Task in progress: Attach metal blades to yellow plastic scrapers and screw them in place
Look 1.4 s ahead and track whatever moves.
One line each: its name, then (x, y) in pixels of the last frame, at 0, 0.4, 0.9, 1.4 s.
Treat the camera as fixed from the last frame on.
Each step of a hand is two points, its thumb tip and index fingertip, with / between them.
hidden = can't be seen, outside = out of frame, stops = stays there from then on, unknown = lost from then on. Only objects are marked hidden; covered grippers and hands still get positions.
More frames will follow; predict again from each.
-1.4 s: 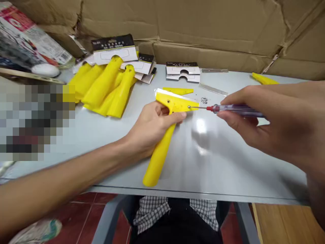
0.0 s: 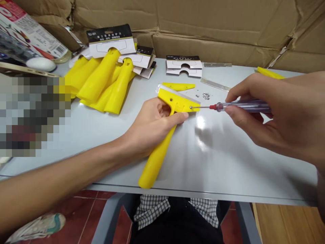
right hand: (230, 107)/(231, 105) (235, 113)/(232, 102) (230, 111)/(226, 102) (230, 104)/(230, 107)

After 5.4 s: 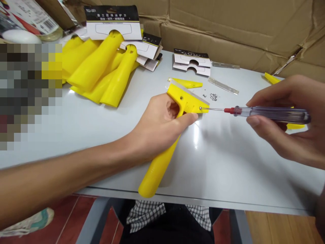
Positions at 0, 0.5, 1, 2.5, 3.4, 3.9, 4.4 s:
yellow plastic scraper with metal blade: (171, 139) (171, 140) (171, 142) (170, 136) (175, 129) stops
clear-handled screwdriver with red collar: (254, 113) (253, 111) (254, 112) (241, 111) (247, 102) (243, 101) (246, 104)
left hand: (200, 117)/(200, 110) (200, 118)/(202, 107) (200, 118)/(202, 109) (201, 114)/(205, 100) (206, 110)/(202, 99) stops
right hand: (249, 122)/(252, 107) (246, 123)/(250, 104) (249, 118)/(249, 108) (240, 111)/(242, 115) (249, 104)/(241, 106) (248, 105)/(248, 105) (248, 109)/(242, 107)

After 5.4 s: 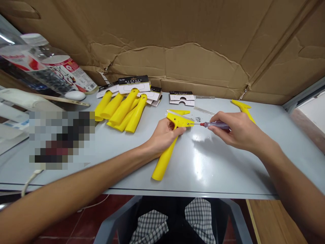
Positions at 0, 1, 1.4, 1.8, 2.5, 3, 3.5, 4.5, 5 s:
yellow plastic scraper with metal blade: (171, 144) (171, 144) (170, 144) (170, 144) (171, 144) (171, 145) (171, 145) (170, 142) (175, 135)
clear-handled screwdriver with red collar: (210, 125) (209, 124) (209, 125) (209, 124) (209, 124) (209, 125) (210, 127) (215, 122) (217, 123)
left hand: (188, 128)/(188, 121) (189, 128)/(189, 120) (189, 128)/(189, 120) (189, 129)/(190, 120) (189, 128)/(190, 120) (190, 129)/(191, 120) (189, 129)/(190, 122) (180, 114)/(180, 129) (181, 117)/(184, 121)
right hand: (211, 127)/(213, 126) (212, 124)/(214, 126) (211, 127)/(215, 127) (212, 127)/(213, 126) (209, 128)/(213, 124) (209, 127)/(212, 125) (209, 128)/(211, 127) (218, 124)/(214, 123) (222, 124)/(218, 125)

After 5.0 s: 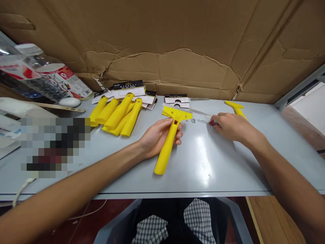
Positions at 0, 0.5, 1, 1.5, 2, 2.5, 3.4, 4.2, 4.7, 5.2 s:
yellow plastic scraper with metal blade: (170, 137) (169, 139) (169, 143) (170, 144) (171, 144) (171, 144) (172, 145) (171, 146) (168, 141) (167, 141)
left hand: (175, 119)/(178, 123) (186, 129)/(182, 123) (186, 131)/(181, 126) (183, 132)/(180, 128) (183, 132)/(181, 128) (183, 132)/(181, 128) (183, 132)/(180, 128) (183, 131)/(180, 126) (177, 126)/(174, 124) (177, 126)/(174, 124)
right hand: (217, 124)/(213, 125) (203, 123)/(200, 121) (198, 119)/(193, 122) (195, 120)/(193, 121) (195, 121)/(194, 124) (196, 121)/(194, 123) (185, 127)/(184, 128) (184, 126)/(187, 129) (191, 132)/(188, 134) (192, 149)/(183, 153)

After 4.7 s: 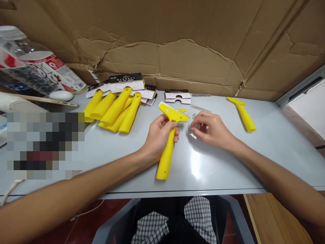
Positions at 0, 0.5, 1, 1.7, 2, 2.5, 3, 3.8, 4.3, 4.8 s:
yellow plastic scraper with metal blade: (170, 138) (170, 138) (171, 139) (174, 149) (174, 149) (174, 149) (174, 149) (179, 133) (179, 132) (172, 138)
left hand: (179, 123)/(176, 120) (180, 122)/(177, 120) (182, 124)/(178, 121) (187, 135)/(184, 127) (188, 136)/(183, 127) (187, 136)/(184, 127) (187, 136)/(184, 127) (182, 136)/(193, 125) (181, 134)/(191, 121) (189, 125)/(185, 119)
right hand: (194, 129)/(191, 130) (194, 146)/(185, 150) (193, 147)/(190, 152) (189, 126)/(191, 126) (189, 127)/(191, 127) (189, 128)/(194, 125) (191, 127)/(196, 122) (193, 120)/(197, 121) (199, 112)/(197, 118) (205, 110)/(204, 113)

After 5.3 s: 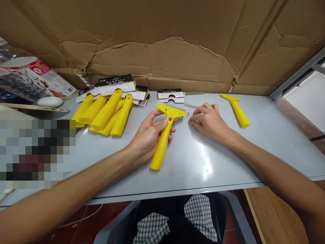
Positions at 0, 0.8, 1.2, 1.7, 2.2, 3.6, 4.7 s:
yellow plastic scraper with metal blade: (165, 134) (172, 149) (172, 151) (172, 152) (172, 152) (172, 148) (173, 149)
left hand: (170, 119)/(167, 113) (182, 129)/(177, 125) (184, 133)/(177, 128) (184, 134)/(178, 129) (185, 135)/(178, 130) (178, 132)/(178, 125) (182, 132)/(178, 127)
right hand: (192, 121)/(190, 123) (187, 120)/(186, 122) (182, 122)/(182, 125) (181, 124)/(183, 126) (180, 124)/(187, 121) (209, 121)/(203, 117) (202, 121)/(191, 122)

